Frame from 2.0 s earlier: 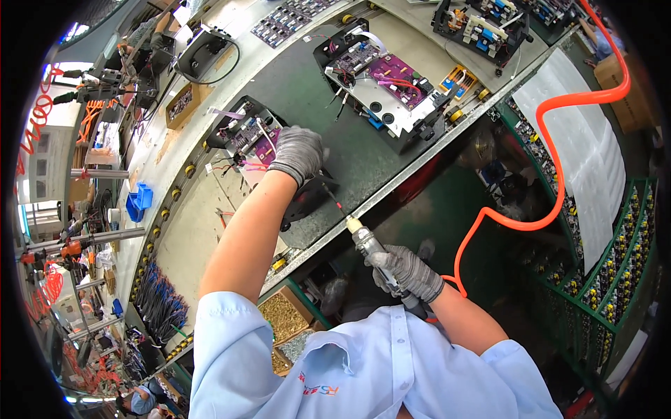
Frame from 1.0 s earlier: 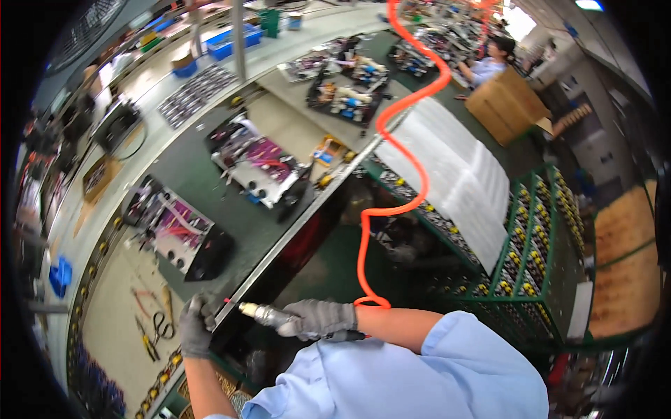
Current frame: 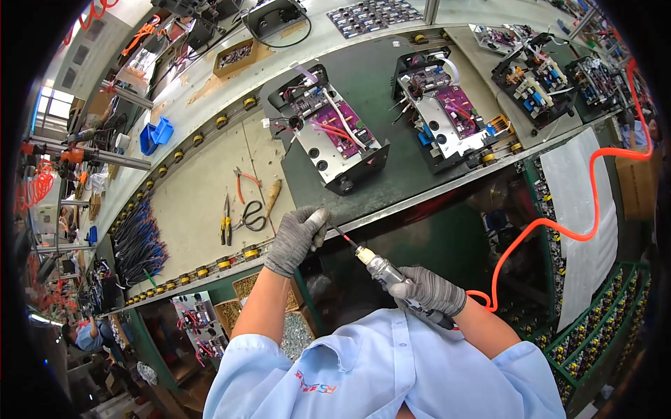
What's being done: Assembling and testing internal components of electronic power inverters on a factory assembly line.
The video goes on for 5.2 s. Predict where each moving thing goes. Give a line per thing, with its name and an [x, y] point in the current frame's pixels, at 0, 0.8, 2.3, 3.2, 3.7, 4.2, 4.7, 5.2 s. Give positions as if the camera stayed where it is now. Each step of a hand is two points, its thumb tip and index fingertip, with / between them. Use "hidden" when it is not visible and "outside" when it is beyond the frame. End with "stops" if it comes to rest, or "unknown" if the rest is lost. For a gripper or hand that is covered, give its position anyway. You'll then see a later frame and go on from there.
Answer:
pneumatic screwdriver with orange hose: [396, 283] [381, 266] [389, 284] [381, 267] [376, 268] [386, 273] [400, 276] [373, 262]
left hand: [326, 212]/[327, 224] [331, 164]/[322, 177] [330, 202]/[334, 214] [323, 162]/[321, 184] [315, 162]/[317, 183] [364, 269]/[352, 248] [382, 304]/[364, 286] [273, 281]/[276, 275]
right hand: [393, 290]/[390, 295] [373, 272]/[377, 272] [389, 286]/[381, 296] [370, 272]/[373, 269] [366, 269]/[368, 271] [374, 281]/[381, 272] [420, 348]/[430, 334] [343, 292]/[340, 275]

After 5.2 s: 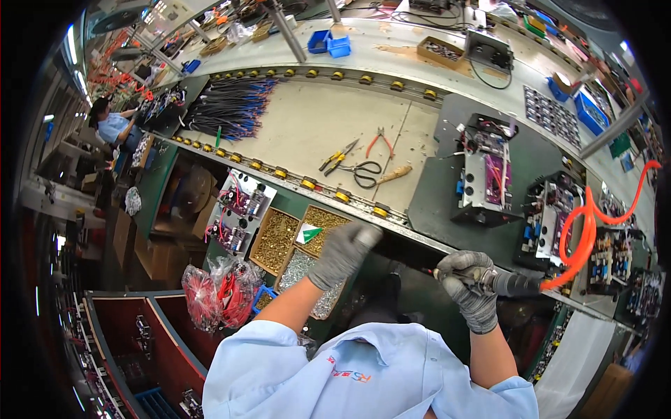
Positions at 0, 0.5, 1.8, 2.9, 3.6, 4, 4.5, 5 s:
pneumatic screwdriver with orange hose: [483, 279] [475, 219] [559, 249] [571, 169] [556, 174] [562, 164] [557, 163] [556, 159]
left hand: [377, 234]/[373, 231] [314, 259]/[312, 260] [320, 255]/[329, 254] [466, 196]/[477, 208] [459, 202]/[469, 220] [462, 192]/[469, 210] [465, 184]/[471, 206] [455, 181]/[472, 205]
right hand: [442, 284]/[454, 271] [446, 228]/[455, 210] [541, 260]/[544, 240] [583, 172]/[583, 141] [569, 181]/[567, 151] [575, 180]/[569, 152] [568, 170]/[565, 141] [561, 161]/[563, 133]

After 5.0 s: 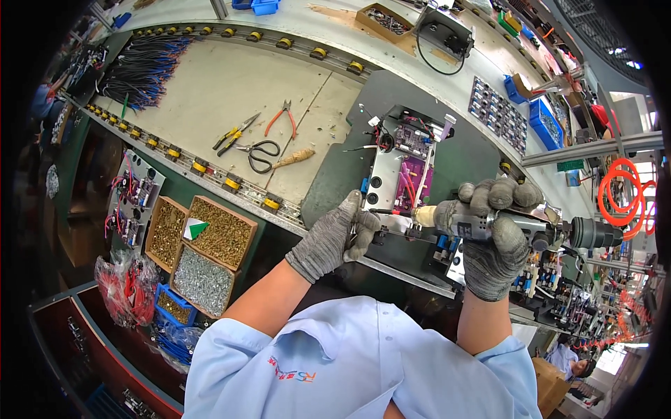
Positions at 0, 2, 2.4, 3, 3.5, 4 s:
pneumatic screwdriver with orange hose: [497, 224] [457, 191] [473, 202] [462, 212] [450, 216] [443, 214]
left hand: [355, 193]/[374, 225] [379, 234]/[366, 241] [332, 242]/[332, 232] [345, 230]/[352, 234] [346, 234]/[349, 231] [341, 228]/[346, 227]
right hand: [504, 234]/[522, 189] [411, 185]/[423, 169] [431, 199]/[446, 180] [418, 209]/[432, 198] [409, 213]/[417, 201] [404, 212]/[412, 194]

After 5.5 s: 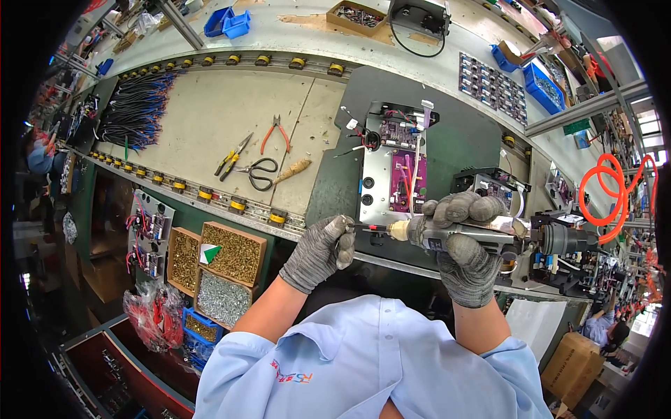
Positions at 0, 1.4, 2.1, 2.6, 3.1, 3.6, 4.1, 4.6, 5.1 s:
pneumatic screwdriver with orange hose: [477, 235] [464, 147] [444, 140] [441, 132] [507, 273] [518, 298] [477, 287] [431, 264] [322, 243]
left hand: [339, 216]/[349, 229] [322, 229]/[334, 228] [343, 231]/[351, 227] [344, 230]/[352, 230] [367, 243]/[373, 253] [362, 259]/[375, 269] [340, 243]/[344, 266] [318, 230]/[340, 245] [252, 248]/[269, 259]
right hand: [458, 252]/[477, 211] [432, 140]/[438, 125] [405, 145]/[409, 130] [401, 142]/[405, 125] [494, 283]/[508, 244] [502, 309]/[517, 271] [465, 303]/[489, 259] [425, 273]/[452, 228] [311, 255]/[327, 204]

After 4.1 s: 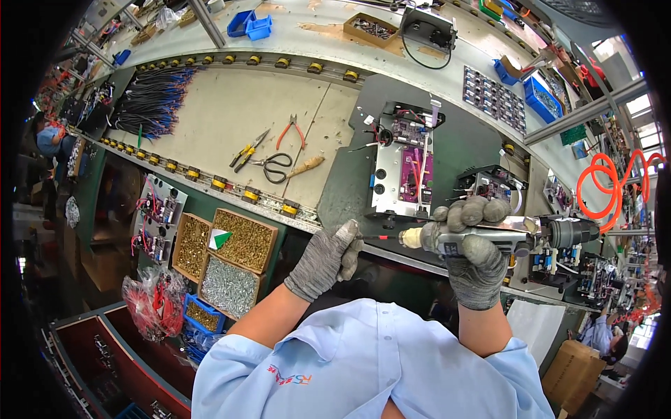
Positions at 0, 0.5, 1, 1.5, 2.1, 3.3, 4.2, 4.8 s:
pneumatic screwdriver with orange hose: [482, 238] [442, 219] [349, 196] [330, 192] [363, 192] [364, 196] [369, 198] [379, 205]
left hand: [354, 221]/[356, 246] [333, 211]/[352, 228] [269, 224]/[285, 237] [254, 240]/[265, 248] [226, 281]/[231, 287] [211, 251]/[210, 250] [171, 236]/[176, 239] [255, 177]/[264, 182]
right hand: [474, 252]/[490, 213] [437, 225]/[457, 189] [340, 206]/[355, 165] [320, 200]/[336, 165] [340, 209]/[348, 176] [343, 208]/[355, 182] [338, 212]/[347, 187] [346, 216]/[361, 189]

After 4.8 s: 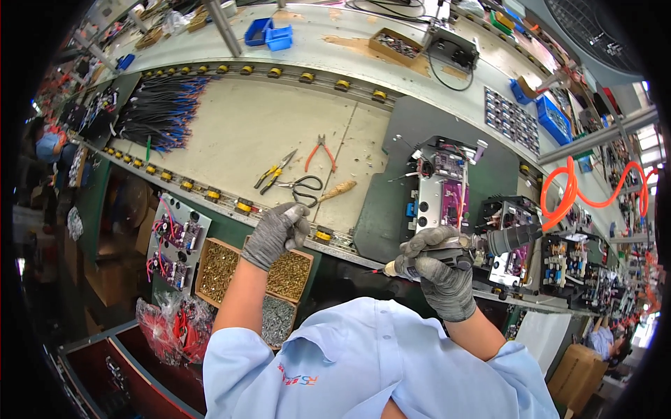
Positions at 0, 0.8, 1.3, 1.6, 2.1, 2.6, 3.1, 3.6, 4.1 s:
pneumatic screwdriver with orange hose: [451, 255] [504, 260] [504, 273] [505, 282] [505, 286] [517, 279] [545, 240] [509, 226] [503, 240]
left hand: [297, 209]/[305, 213] [367, 228]/[374, 239] [365, 233]/[376, 246] [377, 239]/[383, 258] [390, 245]/[393, 265] [413, 249]/[405, 271] [421, 254]/[408, 253] [429, 252]/[410, 262] [434, 255]/[414, 261]
right hand: [422, 266]/[431, 237] [497, 279]/[511, 240] [502, 293]/[517, 256] [500, 301]/[515, 273] [497, 299]/[517, 267] [524, 280]/[540, 257] [536, 233]/[540, 217] [476, 227]/[485, 210] [468, 241]/[478, 229]

